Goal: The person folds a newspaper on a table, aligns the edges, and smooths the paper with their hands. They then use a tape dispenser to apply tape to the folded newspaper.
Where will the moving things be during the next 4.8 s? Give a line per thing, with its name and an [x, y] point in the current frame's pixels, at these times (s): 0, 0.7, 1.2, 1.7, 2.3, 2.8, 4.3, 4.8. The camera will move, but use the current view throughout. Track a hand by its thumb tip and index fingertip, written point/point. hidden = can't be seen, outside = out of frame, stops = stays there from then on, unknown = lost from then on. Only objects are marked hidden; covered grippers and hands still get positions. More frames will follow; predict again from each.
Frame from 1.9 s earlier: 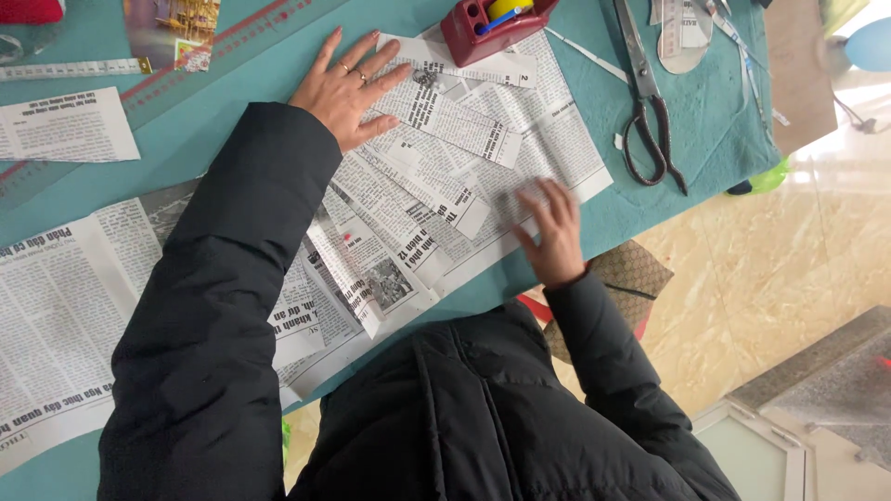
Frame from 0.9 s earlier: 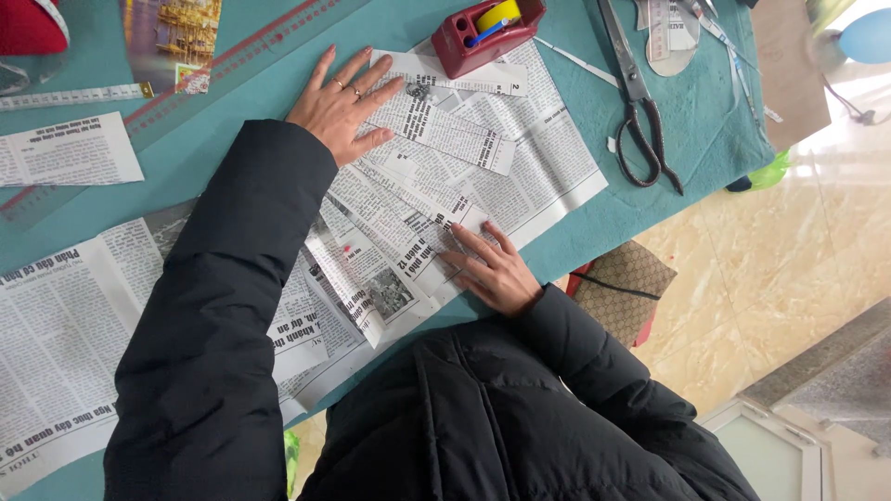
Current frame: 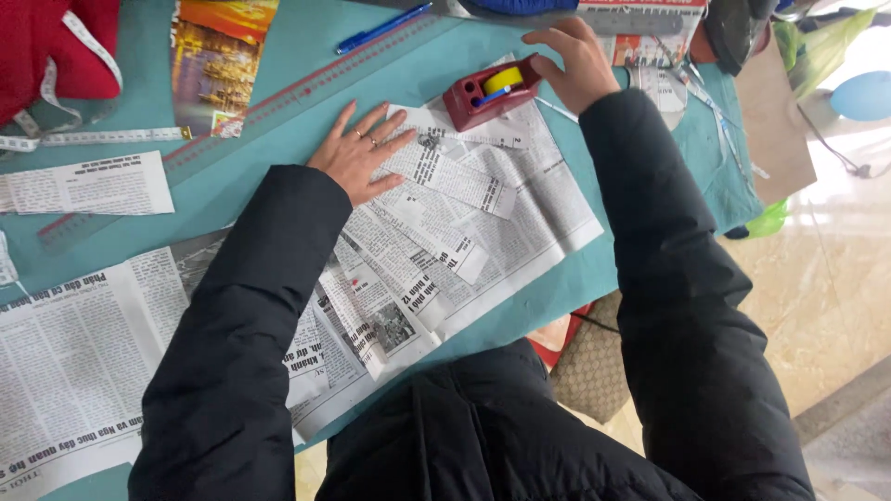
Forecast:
strip of clear tape: hidden hidden [529, 69] [530, 73] [530, 70] [532, 66] [535, 94] [536, 109]
right hand: [536, 55]/[526, 36] [522, 57]/[534, 57] [539, 45]/[548, 58] [536, 56]/[545, 70] [540, 61]/[538, 72] [549, 68]/[543, 68] [536, 82]/[543, 87] [535, 91]/[553, 96]

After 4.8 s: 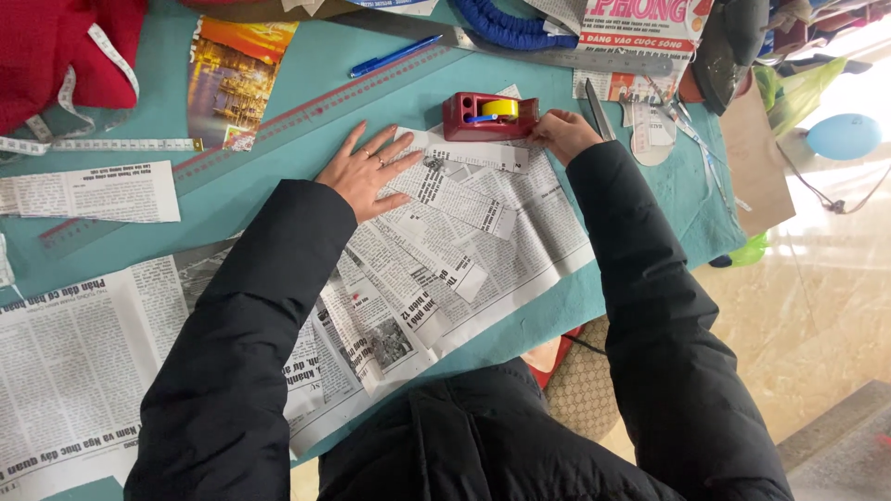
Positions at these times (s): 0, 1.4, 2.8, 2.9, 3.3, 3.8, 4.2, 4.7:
strip of clear tape: [533, 142] [483, 188] [512, 174] stops
right hand: [533, 126]/[549, 131] [494, 188]/[493, 187] [519, 173]/[527, 169] [520, 174]/[528, 171] [521, 174]/[530, 173] [522, 180]/[550, 184] [546, 180]/[559, 171] [490, 219]/[505, 173]

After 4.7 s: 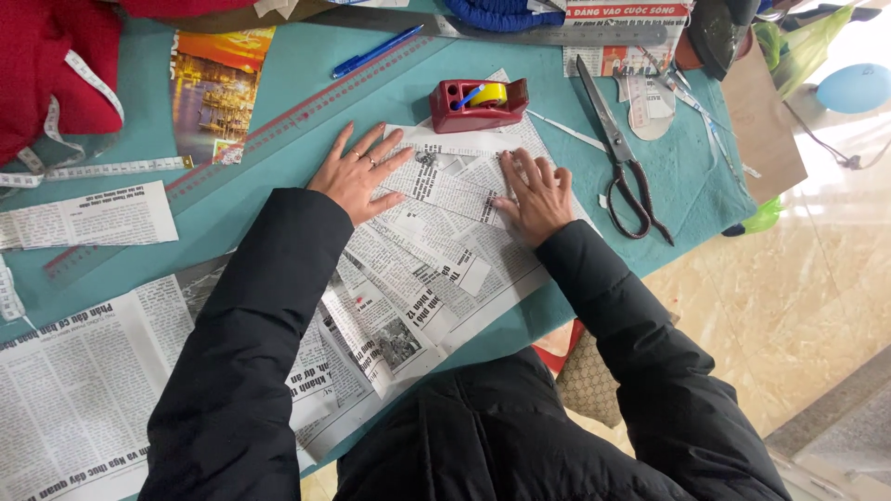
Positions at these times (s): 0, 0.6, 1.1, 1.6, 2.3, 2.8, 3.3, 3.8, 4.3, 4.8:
strip of clear tape: hidden hidden hidden [522, 86] [527, 106] [533, 175] [511, 193] stops
right hand: [491, 203]/[502, 154] [543, 134]/[548, 99] [517, 81]/[516, 85] [542, 71]/[536, 84] [526, 101]/[540, 101] [539, 161]/[538, 159] [511, 201]/[511, 165] [506, 196]/[514, 174] [504, 196]/[533, 174] [536, 158]/[558, 127]

